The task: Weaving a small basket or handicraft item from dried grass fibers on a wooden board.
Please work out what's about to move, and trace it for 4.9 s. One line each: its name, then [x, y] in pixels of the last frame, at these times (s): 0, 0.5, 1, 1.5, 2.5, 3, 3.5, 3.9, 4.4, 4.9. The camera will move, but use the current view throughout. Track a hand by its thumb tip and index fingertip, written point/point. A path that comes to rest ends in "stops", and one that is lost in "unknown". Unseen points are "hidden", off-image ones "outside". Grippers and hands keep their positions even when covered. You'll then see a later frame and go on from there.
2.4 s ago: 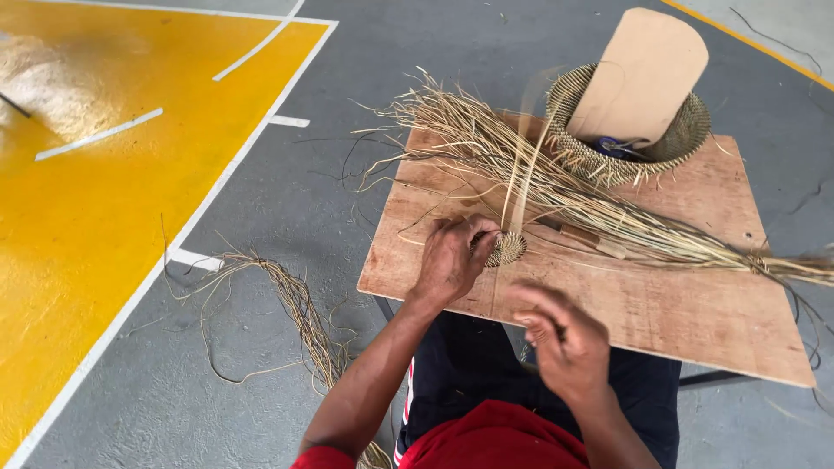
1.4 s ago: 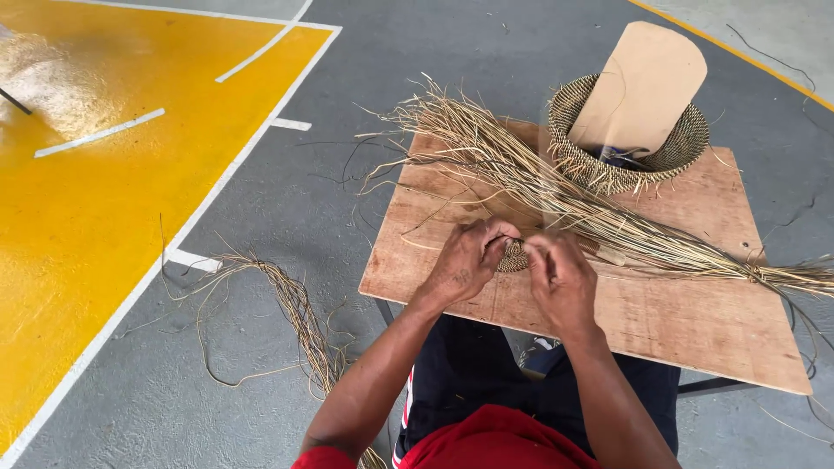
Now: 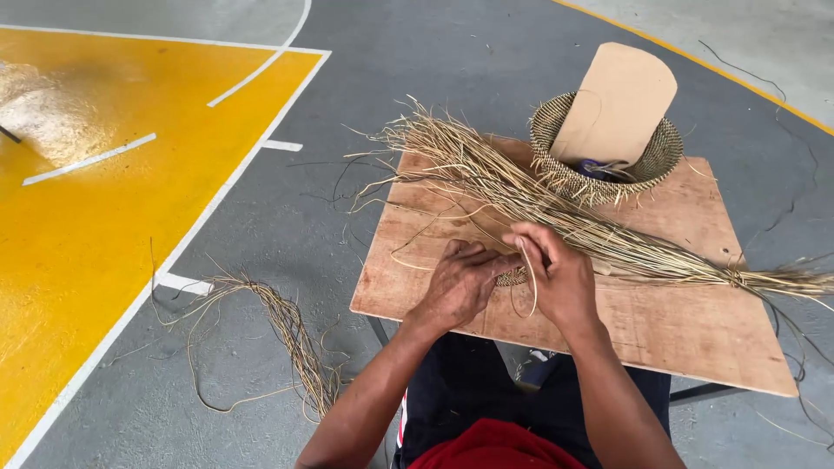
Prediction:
small woven grass disc: [511, 274] [510, 271] [511, 273] [501, 271] [505, 262] [505, 266] [507, 260] [495, 276] stops
long dried grass strand: [532, 280] [564, 286] [549, 272] [538, 254] [526, 222] [529, 196] [448, 225] [407, 241] [496, 155] [469, 138]
left hand: [498, 274]/[520, 257] [500, 269]/[511, 249] [502, 270]/[510, 251] [495, 258]/[501, 247] [496, 255]/[493, 245] [496, 256]/[495, 247] [494, 259]/[495, 251] [490, 262]/[490, 255] [477, 262]/[487, 254] [491, 268]/[492, 262]
right hand: [520, 244]/[514, 229] [522, 249]/[521, 241] [516, 260]/[514, 243] [515, 276]/[512, 258] [482, 326]/[481, 295] [489, 325]/[486, 295] [488, 333]/[483, 322] [516, 285]/[515, 262] [508, 282]/[510, 271] [511, 277]/[510, 266]

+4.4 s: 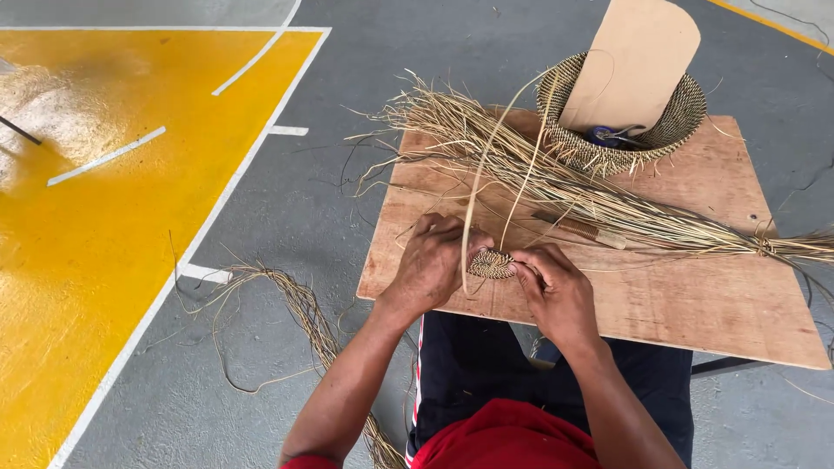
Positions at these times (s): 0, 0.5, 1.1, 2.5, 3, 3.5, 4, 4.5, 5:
small woven grass disc: [491, 264] [494, 268] [500, 270] [495, 258] [498, 270] [490, 251] [475, 244] [502, 259] [500, 264]
blue-handled awl: hidden hidden [553, 306] hidden hidden hidden [711, 376] [532, 288] [547, 295]
long dried grass strand: [493, 137] [465, 120] [486, 141] [478, 190] [471, 153] [498, 193] [539, 221] [583, 251] [633, 285]
left hand: [477, 249]/[487, 241] [492, 255]/[493, 249] [491, 264]/[494, 256] [485, 246]/[504, 231] [492, 252]/[505, 238] [481, 244]/[495, 228] [467, 234]/[480, 224] [490, 263]/[495, 243] [488, 264]/[490, 245]
right hand: [511, 269]/[512, 257] [515, 264]/[513, 252] [505, 250]/[503, 256] [519, 243]/[518, 231] [524, 283]/[535, 266] [513, 271]/[511, 248] [649, 328]/[637, 323] [509, 229]/[504, 214] [533, 225]/[534, 223]

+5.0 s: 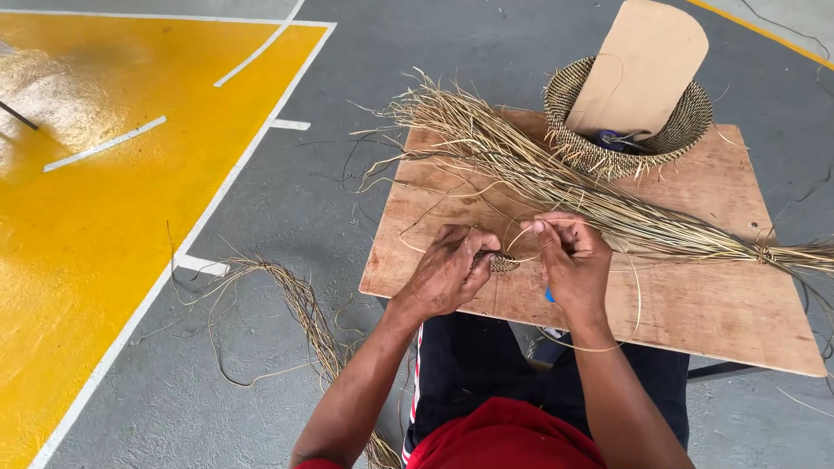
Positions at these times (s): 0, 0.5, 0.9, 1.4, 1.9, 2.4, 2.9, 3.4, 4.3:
small woven grass disc: [503, 263] [502, 263] [496, 261] [496, 260] [508, 256] [513, 258] [514, 259] [506, 253] [524, 254]
long dried grass strand: [636, 287] [632, 267] [541, 212] [556, 212] [550, 206] [560, 208] [532, 194] [533, 191] [583, 193]
left hand: [491, 263]/[494, 244] [491, 264]/[495, 246] [484, 255]/[487, 245] [486, 256]/[493, 245] [499, 252]/[501, 240] [504, 251]/[506, 240] [505, 257]/[527, 244] [505, 249]/[521, 235] [511, 255]/[531, 234]
right hand: [537, 224]/[539, 222] [521, 238]/[525, 231] [573, 244]/[581, 224] [509, 264]/[507, 252] [533, 252]/[537, 244] [524, 250]/[533, 247] [531, 234]/[532, 233] [520, 260]/[518, 248] [613, 282]/[600, 278]

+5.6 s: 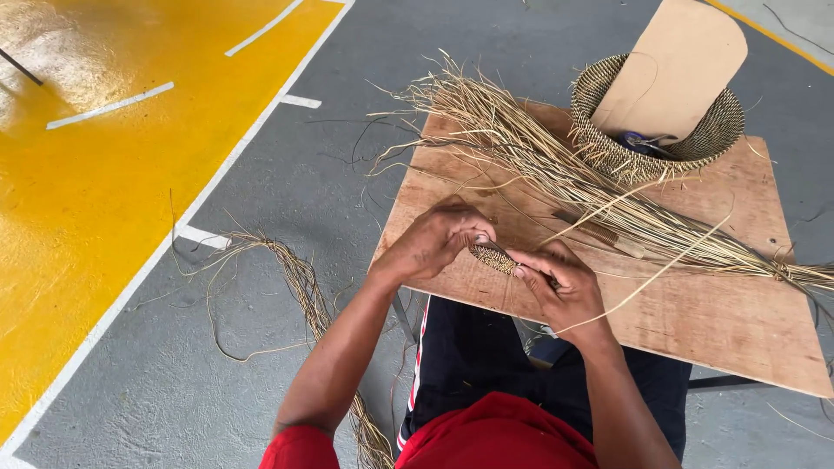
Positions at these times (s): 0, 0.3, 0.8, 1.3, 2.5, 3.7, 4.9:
small woven grass disc: [493, 257] [497, 260] [510, 257] [525, 260] [511, 255] [520, 260] [519, 262]
long dried grass strand: [665, 267] [653, 267] [693, 267] [654, 187] [512, 147] [593, 255] [562, 233]
left hand: [487, 242]/[495, 238] [492, 242]/[495, 240] [506, 244]/[519, 235] [514, 252]/[521, 241] [503, 250]/[524, 231] [511, 254]/[524, 238] [512, 258]/[514, 244]
right hand: [519, 274]/[511, 251] [518, 273]/[511, 248] [527, 262]/[543, 225] [540, 244]/[544, 239] [527, 260]/[528, 253] [536, 237]/[535, 238] [533, 244]/[527, 247]

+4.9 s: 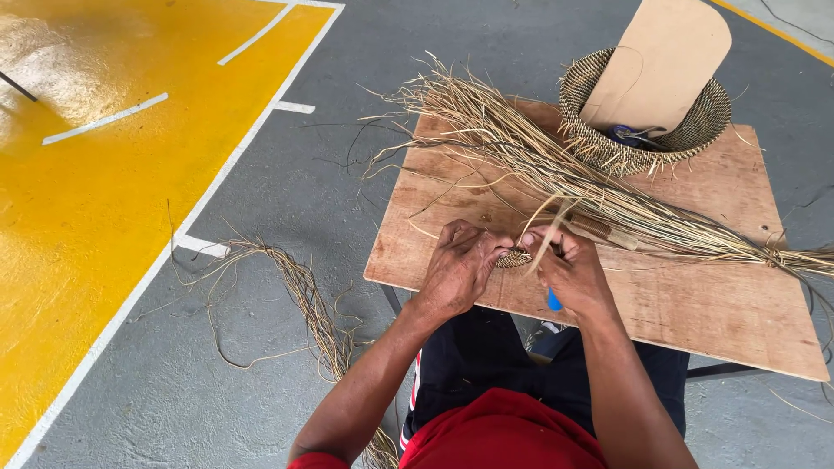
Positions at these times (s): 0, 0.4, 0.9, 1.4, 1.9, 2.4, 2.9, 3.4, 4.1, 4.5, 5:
long dried grass strand: [554, 228] [570, 227] [557, 240] [541, 215] [532, 213] [528, 187] [526, 168] [581, 171] [657, 161] [508, 112] [528, 156]
left hand: [505, 254]/[507, 241] [505, 259]/[508, 244] [503, 255]/[508, 240] [501, 252]/[508, 238] [500, 255]/[525, 241] [499, 252]/[514, 230] [498, 250]/[517, 228] [496, 249]/[517, 230] [495, 244]/[503, 212] [485, 243]/[500, 210] [494, 240]/[497, 222]
right hand: [526, 240]/[520, 243] [519, 243]/[516, 244] [527, 243]/[524, 234] [529, 245]/[530, 235] [530, 232]/[526, 225] [515, 252]/[517, 245] [516, 262]/[515, 242] [545, 269]/[547, 242] [552, 255]/[550, 238] [510, 251]/[513, 229] [552, 286]/[546, 278]

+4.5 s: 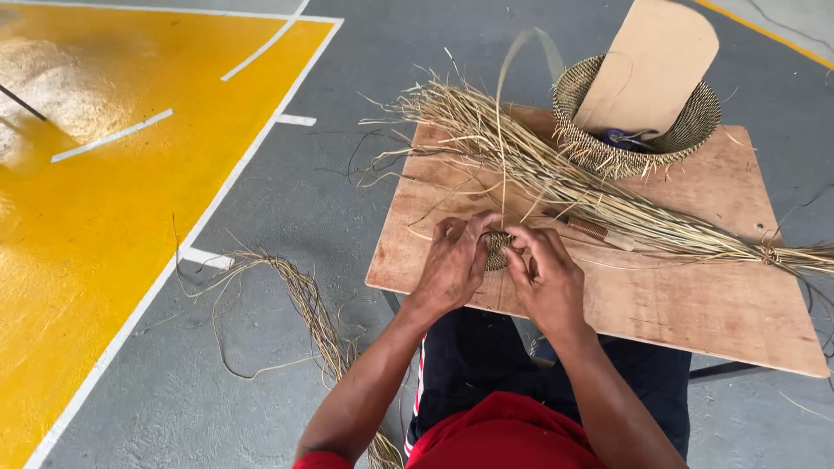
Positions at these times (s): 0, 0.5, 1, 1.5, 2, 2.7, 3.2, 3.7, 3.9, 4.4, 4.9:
small woven grass disc: [496, 250] [504, 251] [506, 252] [512, 257] [520, 256] [522, 264] [521, 258] [520, 253] stops
blue-handled awl: hidden hidden [567, 381] [516, 350] [529, 289] [540, 313] [532, 288] stops
long dried grass strand: [500, 117] [520, 160] [534, 173] [502, 180] [509, 198] [520, 207] [514, 203] [519, 197] [518, 194] [525, 194] [515, 196]
left hand: [482, 246]/[495, 213] [491, 243]/[492, 225] [492, 243]/[497, 230] [504, 255]/[498, 237] [512, 261]/[503, 252] [513, 273]/[513, 258] [516, 265]/[512, 247] [514, 266]/[513, 250] [517, 268]/[513, 255] [519, 264]/[518, 249] [520, 263]/[518, 247]
right hand: [506, 253]/[508, 231] [547, 286]/[541, 278] [570, 318]/[564, 311] [514, 365]/[511, 330] [531, 289]/[525, 268] [549, 298]/[528, 277] [528, 296]/[528, 270] [532, 292]/[526, 262] stops

